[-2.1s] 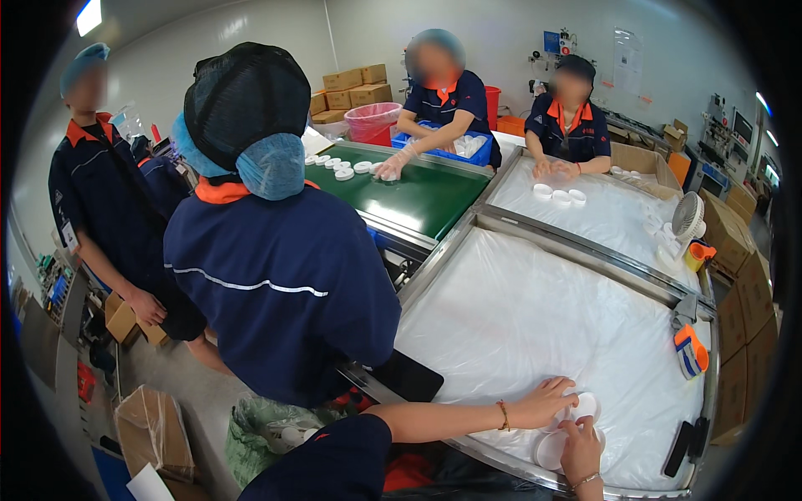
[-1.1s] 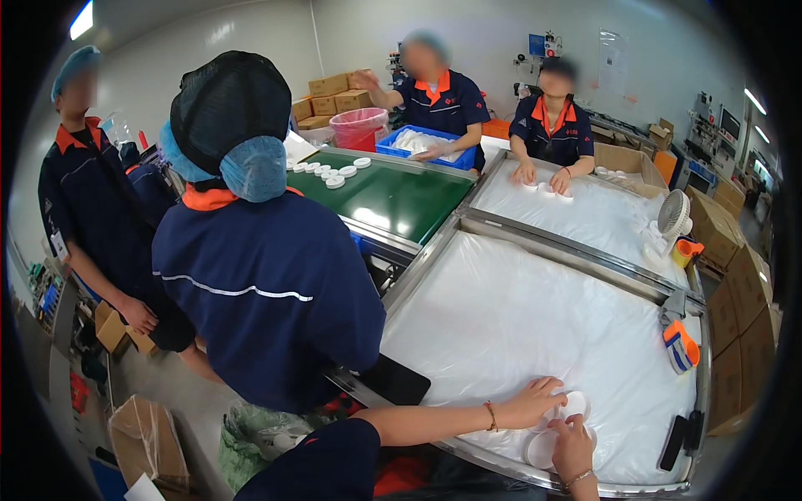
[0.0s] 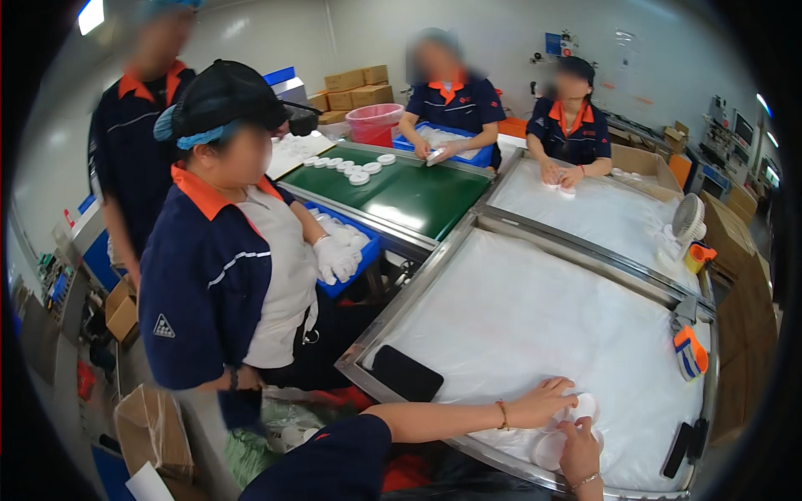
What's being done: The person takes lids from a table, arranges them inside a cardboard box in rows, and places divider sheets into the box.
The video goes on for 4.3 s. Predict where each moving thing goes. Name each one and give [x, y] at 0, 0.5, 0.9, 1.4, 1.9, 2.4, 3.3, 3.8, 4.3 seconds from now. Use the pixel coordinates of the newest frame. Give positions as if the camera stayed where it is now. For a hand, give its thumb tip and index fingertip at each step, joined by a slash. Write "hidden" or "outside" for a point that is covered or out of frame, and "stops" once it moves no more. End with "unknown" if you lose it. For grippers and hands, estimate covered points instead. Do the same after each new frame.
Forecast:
bunch of four white round lids: [568, 431] [568, 431] [568, 431] [568, 431] [568, 431] [568, 431] [561, 427] [648, 460] outside
small black case: hidden hidden hidden hidden [507, 383] [496, 379] [668, 345] stops
left hand: [551, 412]/[571, 404] [552, 414]/[570, 403] [553, 417]/[571, 405] [550, 411]/[570, 404] [558, 421]/[575, 408] [493, 393]/[502, 365] [645, 367]/[656, 364] [547, 381]/[562, 369] [548, 379]/[562, 368]
right hand: [569, 446]/[560, 432] [572, 443]/[562, 429] [575, 439]/[565, 421] [575, 438]/[563, 425] [574, 445]/[565, 432] [571, 446]/[564, 433] [541, 427]/[543, 417] [639, 480]/[649, 449] outside

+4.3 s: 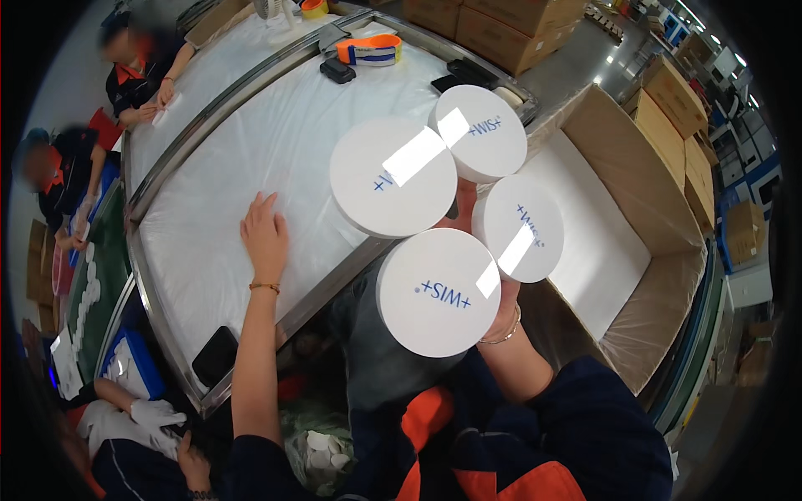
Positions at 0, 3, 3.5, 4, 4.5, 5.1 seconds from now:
left hand: [276, 217]/[272, 197] [288, 210]/[282, 193] [287, 208]/[280, 193] [291, 209]/[284, 194] [291, 205]/[284, 190] [295, 202]/[288, 190]

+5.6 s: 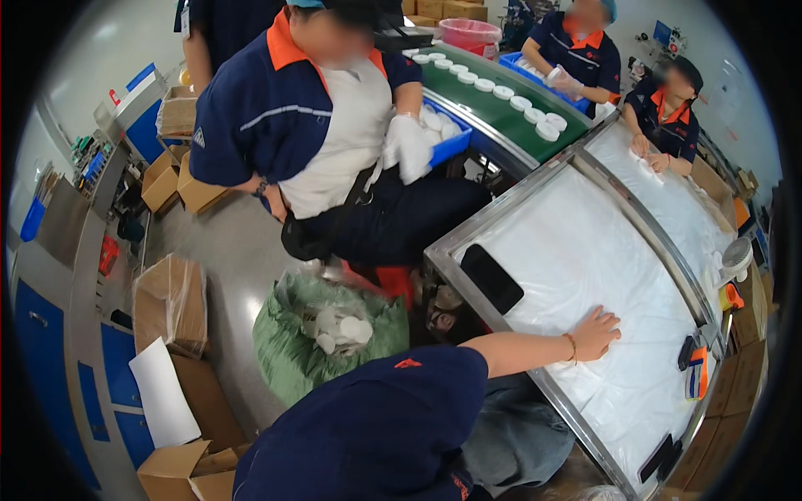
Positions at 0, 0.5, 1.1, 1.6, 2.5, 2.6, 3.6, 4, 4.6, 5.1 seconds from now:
left hand: [604, 348]/[615, 339] [597, 343]/[608, 337] [595, 340]/[608, 333] [597, 341]/[610, 333] [552, 371]/[562, 364] [555, 371]/[564, 365] [556, 362]/[563, 357] stops
right hand: outside outside outside outside outside outside outside/[579, 479] [569, 484]/[607, 473] unknown

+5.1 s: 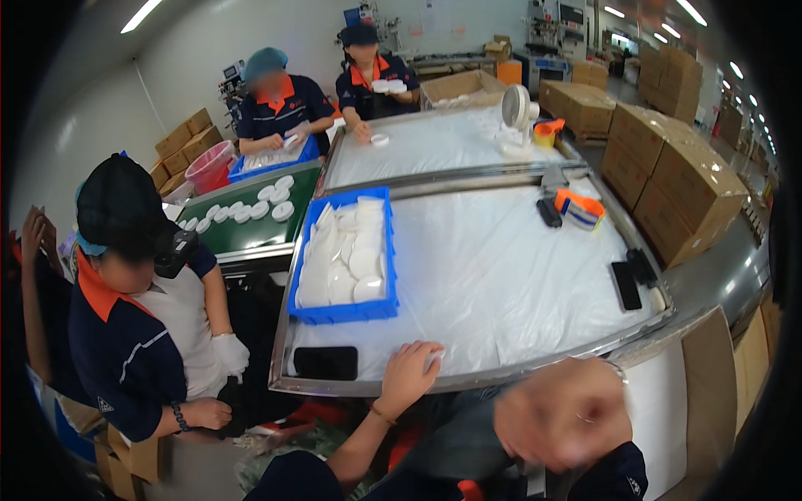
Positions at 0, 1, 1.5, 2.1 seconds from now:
left hand: [437, 361]/[438, 350] [443, 288]/[445, 248] [494, 319]/[501, 294] [497, 317]/[502, 294]
right hand: [549, 451]/[542, 451] [490, 323]/[492, 294] [492, 327]/[492, 297] [491, 329]/[493, 297]

